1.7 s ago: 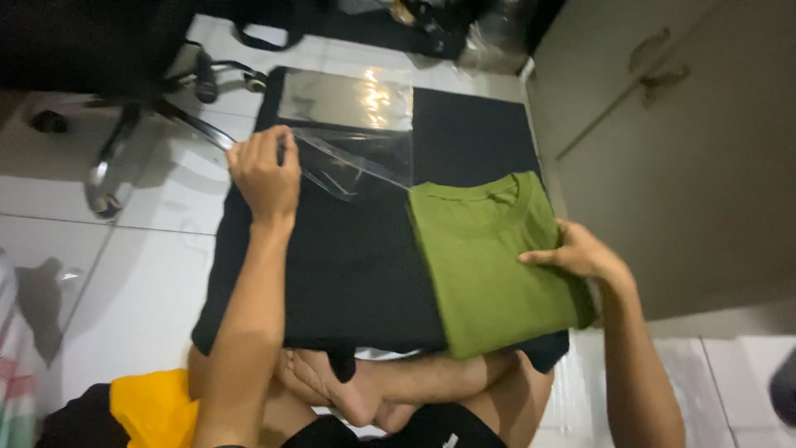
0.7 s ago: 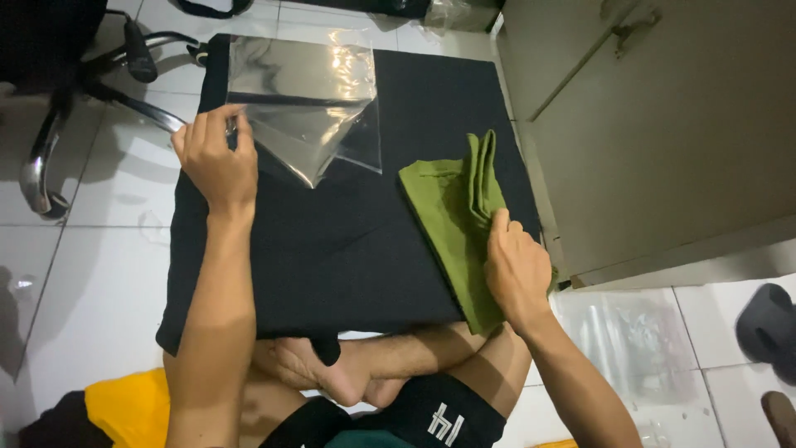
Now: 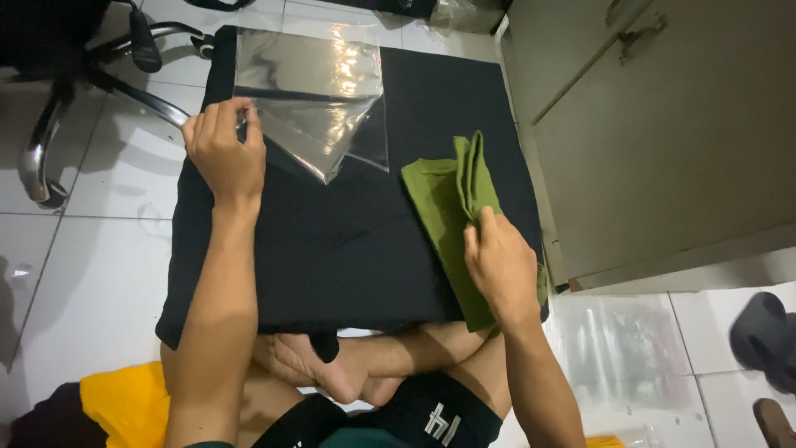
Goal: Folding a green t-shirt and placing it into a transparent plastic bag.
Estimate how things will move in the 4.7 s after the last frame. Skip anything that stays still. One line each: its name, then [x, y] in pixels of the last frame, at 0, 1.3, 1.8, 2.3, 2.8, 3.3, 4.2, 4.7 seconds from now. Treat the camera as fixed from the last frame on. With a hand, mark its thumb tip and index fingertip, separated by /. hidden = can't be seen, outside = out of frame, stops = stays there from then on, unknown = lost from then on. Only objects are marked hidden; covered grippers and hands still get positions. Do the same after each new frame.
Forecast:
green t-shirt: [468, 231] [471, 221] [486, 210] [505, 231] [480, 242] [492, 250] stops
left hand: [246, 106]/[249, 105] [248, 114]/[249, 111] [252, 114]/[253, 113] [249, 113]/[251, 112] [254, 115]/[255, 113] [259, 121]/[260, 117] stops
right hand: [470, 227]/[482, 234] [444, 243]/[457, 233] [518, 233]/[520, 220] [521, 210]/[525, 213] [466, 268]/[468, 213] [469, 253]/[483, 209] [467, 252]/[482, 252] [464, 250]/[492, 251]

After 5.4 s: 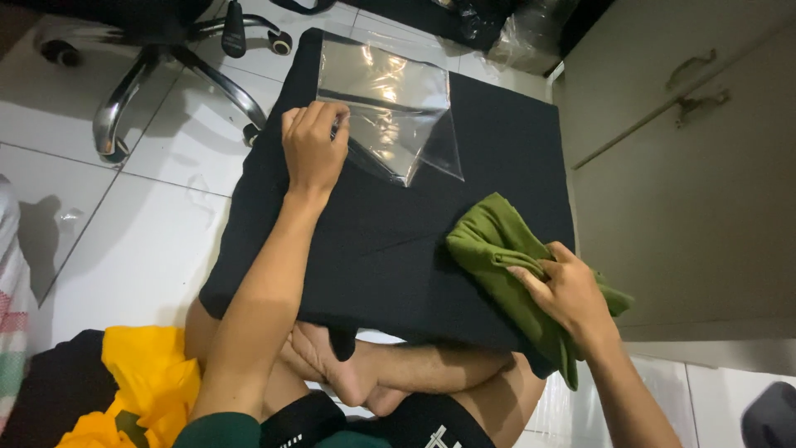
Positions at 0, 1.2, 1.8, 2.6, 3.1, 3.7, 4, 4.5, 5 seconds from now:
green t-shirt: [530, 276] [528, 275] [520, 281] [506, 288] [498, 246] [503, 251] [496, 244] [481, 234] [482, 236]
transparent plastic bag: [387, 107] [388, 109] [403, 115] [405, 115] [405, 115] [405, 119] [406, 117] [416, 120] [417, 117]
left hand: [343, 116]/[346, 113] [342, 117]/[345, 113] [407, 158]/[393, 147] [416, 160]/[402, 155] [421, 168]/[412, 168] [421, 166]/[423, 165] [429, 172]/[426, 171] [440, 177]/[432, 182] [428, 175]/[430, 158]
right hand: [516, 274]/[543, 286] [507, 259]/[532, 246] [506, 264]/[524, 270] [473, 262]/[490, 264] [498, 202]/[498, 211] [510, 200]/[508, 211] [501, 194]/[504, 208] [473, 183]/[480, 193] [468, 223]/[485, 189]

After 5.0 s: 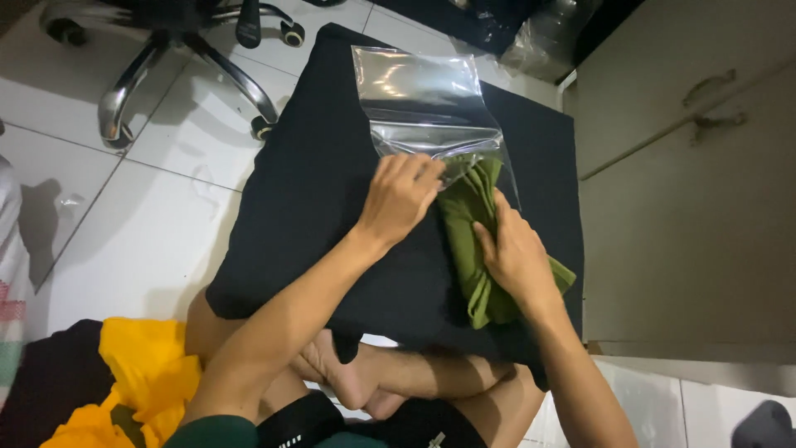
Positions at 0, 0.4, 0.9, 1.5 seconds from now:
green t-shirt: [491, 243] [486, 249] [475, 233] [482, 237]
left hand: [439, 181]/[442, 164] [426, 222]/[441, 214] [417, 234]/[422, 216] [421, 246]/[434, 226]
right hand: [477, 229]/[496, 195] [475, 225]/[489, 197] [472, 208]/[488, 186] [470, 210]/[488, 186]

